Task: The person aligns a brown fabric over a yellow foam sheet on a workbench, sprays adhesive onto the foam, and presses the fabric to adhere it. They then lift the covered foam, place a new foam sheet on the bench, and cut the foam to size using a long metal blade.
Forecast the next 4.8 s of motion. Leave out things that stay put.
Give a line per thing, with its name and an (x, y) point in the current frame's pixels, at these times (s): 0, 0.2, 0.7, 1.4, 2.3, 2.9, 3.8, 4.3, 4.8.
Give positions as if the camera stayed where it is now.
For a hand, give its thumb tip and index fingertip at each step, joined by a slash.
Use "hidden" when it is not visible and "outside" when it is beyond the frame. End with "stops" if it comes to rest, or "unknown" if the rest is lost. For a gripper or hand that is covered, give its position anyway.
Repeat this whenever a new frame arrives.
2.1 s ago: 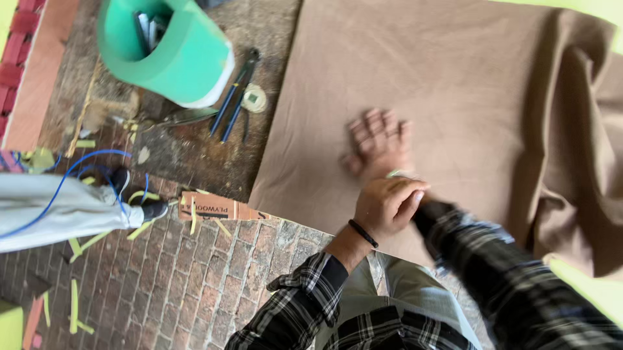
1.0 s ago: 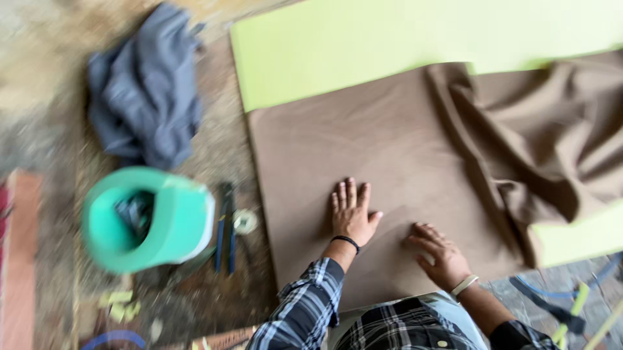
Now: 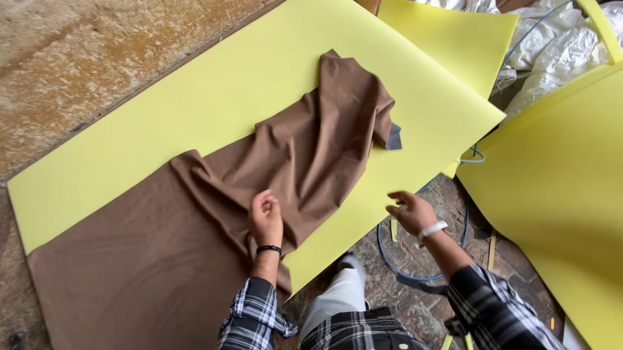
brown fabric: (229, 209) (229, 209) (242, 215) (264, 175) (292, 156) (309, 157) (268, 199) (269, 197) (269, 206)
left hand: (275, 198)/(270, 191) (335, 177)/(336, 172) (397, 142)/(365, 127) (446, 58)/(444, 54) (452, 103)/(448, 102) (453, 111)/(450, 116) (398, 123)/(387, 124) (305, 97)/(283, 93) (295, 84)/(278, 79)
right hand: (387, 208)/(391, 194) (386, 159)/(389, 146) (371, 128)/(371, 132) (321, 62)/(317, 66) (338, 21)/(335, 18) (347, 38)/(343, 33) (343, 23)/(345, 20) (354, 33)/(357, 30) (328, 81)/(318, 66)

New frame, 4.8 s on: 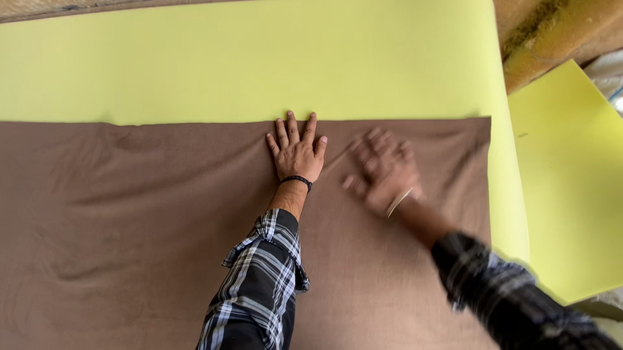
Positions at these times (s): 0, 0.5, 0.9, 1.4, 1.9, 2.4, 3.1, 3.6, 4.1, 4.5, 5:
brown fabric: (224, 224) (308, 243) (257, 242) (242, 216) (214, 224) (198, 216) (214, 238) (235, 245) (215, 222) (167, 228) (145, 222)
left hand: (324, 139)/(312, 114) (330, 152)/(318, 123) (362, 270)/(349, 233) (329, 321)/(318, 287) (198, 224)/(183, 197) (170, 145)/(151, 122) (195, 173)/(177, 148) (300, 310)/(293, 272) (203, 248)/(184, 222) (142, 184)/(125, 162) (127, 180)/(115, 159)
right hand: (350, 183)/(362, 146) (421, 218)/(461, 190) (414, 341)/(453, 312) (411, 295)/(444, 267) (223, 243)/(233, 208) (201, 149)/(220, 119) (290, 257)/(323, 234) (415, 325)/(462, 319) (286, 260)/(312, 227) (183, 227)/(197, 191) (149, 212)/(157, 179)

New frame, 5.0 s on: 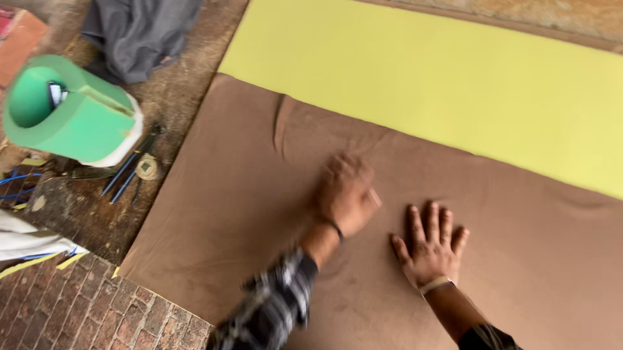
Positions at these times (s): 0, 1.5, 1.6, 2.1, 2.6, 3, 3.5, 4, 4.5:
brown fabric: (380, 243) (303, 194) (303, 198) (294, 209) (315, 215) (365, 197) (319, 219) (284, 204) (323, 231)
long yellow foam sheet: (428, 83) (428, 83) (428, 83) (428, 83) (309, 62) (300, 94) (425, 84) stops
long metal blade: hidden hidden hidden hidden hidden hidden (174, 197) (138, 170) (238, 156)
left hand: (364, 188)/(355, 161) (241, 173)/(226, 147) (235, 185)/(219, 160) (203, 235)/(189, 213) (137, 209)/(155, 210) (188, 199)/(181, 193) (164, 216)/(161, 212) (122, 236)/(124, 231) (237, 216)/(233, 213)
right hand: (393, 235)/(413, 203) (247, 177)/(254, 149) (243, 207)/(249, 176) (214, 308)/(205, 267) (242, 272)/(234, 258) (299, 243)/(302, 217) (221, 311)/(220, 285) (178, 295)/(171, 273) (240, 236)/(244, 221)

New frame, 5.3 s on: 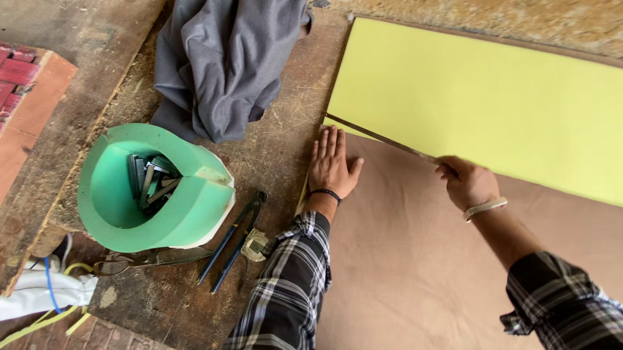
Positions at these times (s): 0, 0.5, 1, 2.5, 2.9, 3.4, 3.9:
brown fabric: (438, 258) (443, 274) stops
long metal blade: (386, 140) (365, 138) (364, 141) (497, 176) (540, 191) (603, 209) outside
left hand: (360, 157)/(339, 126) (347, 160)/(327, 132) (347, 161)/(326, 132) (523, 221)/(480, 192) (512, 221)/(473, 192) (593, 252)/(548, 219) outside
right hand: (445, 165)/(438, 161) (418, 150)/(416, 151) (420, 161)/(420, 159) (579, 195)/(565, 191) outside outside outside

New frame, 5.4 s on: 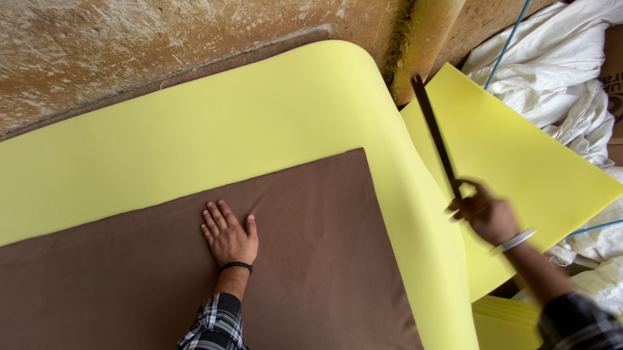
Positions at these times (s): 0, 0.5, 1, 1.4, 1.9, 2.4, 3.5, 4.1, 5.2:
long yellow foam sheet: (224, 131) (224, 131) (224, 131) (224, 131) (224, 131) (224, 131) (224, 131) (224, 131) (166, 147)
yellow foam offcut: hidden hidden hidden hidden hidden hidden hidden (410, 170) (412, 193)
long metal blade: (437, 139) (374, 189) (368, 201) (371, 227) (391, 296) outside (337, 74) (369, 173) (398, 196)
left hand: (258, 211)/(223, 196) (358, 187)/(349, 159) (354, 190)/(346, 161) (353, 188)/(345, 159) (354, 187)/(346, 157) (351, 187)/(343, 158) (342, 165)/(329, 136) (342, 165)/(329, 138) (322, 164)/(314, 131)
right hand: (456, 199)/(457, 184) (389, 245)/(392, 225) (385, 255)/(384, 234) (389, 289)/(389, 264) outside/(418, 344) outside (348, 120)/(350, 103) (387, 229)/(386, 204) (389, 234)/(396, 225)

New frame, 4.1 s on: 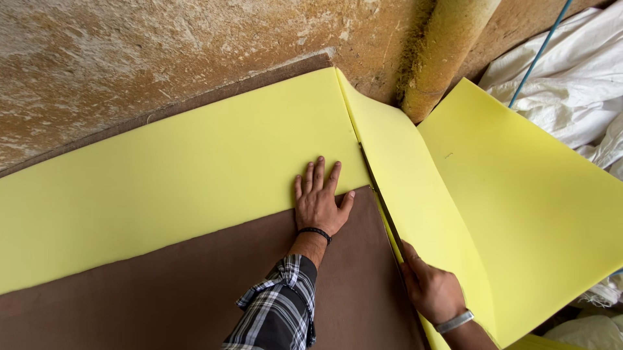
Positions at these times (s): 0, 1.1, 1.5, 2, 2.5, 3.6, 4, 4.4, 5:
long yellow foam sheet: (190, 175) (175, 189) (205, 184) (213, 169) (180, 176) (248, 262) (270, 276) outside outside
yellow foam offcut: (428, 199) (430, 221) (415, 247) (409, 261) (501, 267) outside stops
long metal blade: (381, 201) (414, 224) (462, 263) (483, 263) outside (478, 189) outside hidden hidden
left hand: (350, 193)/(336, 162) (328, 192)/(319, 155) (311, 181)/(311, 159) (279, 185)/(272, 157) (274, 155)/(266, 138) (401, 266)/(410, 235) (229, 240)/(246, 228) (207, 232)/(220, 223) outside
right hand: (402, 266)/(401, 238) (404, 269)/(412, 255) (452, 301)/(466, 293) (464, 293)/(480, 293) outside (411, 234)/(393, 224) (570, 253)/(561, 232) outside outside

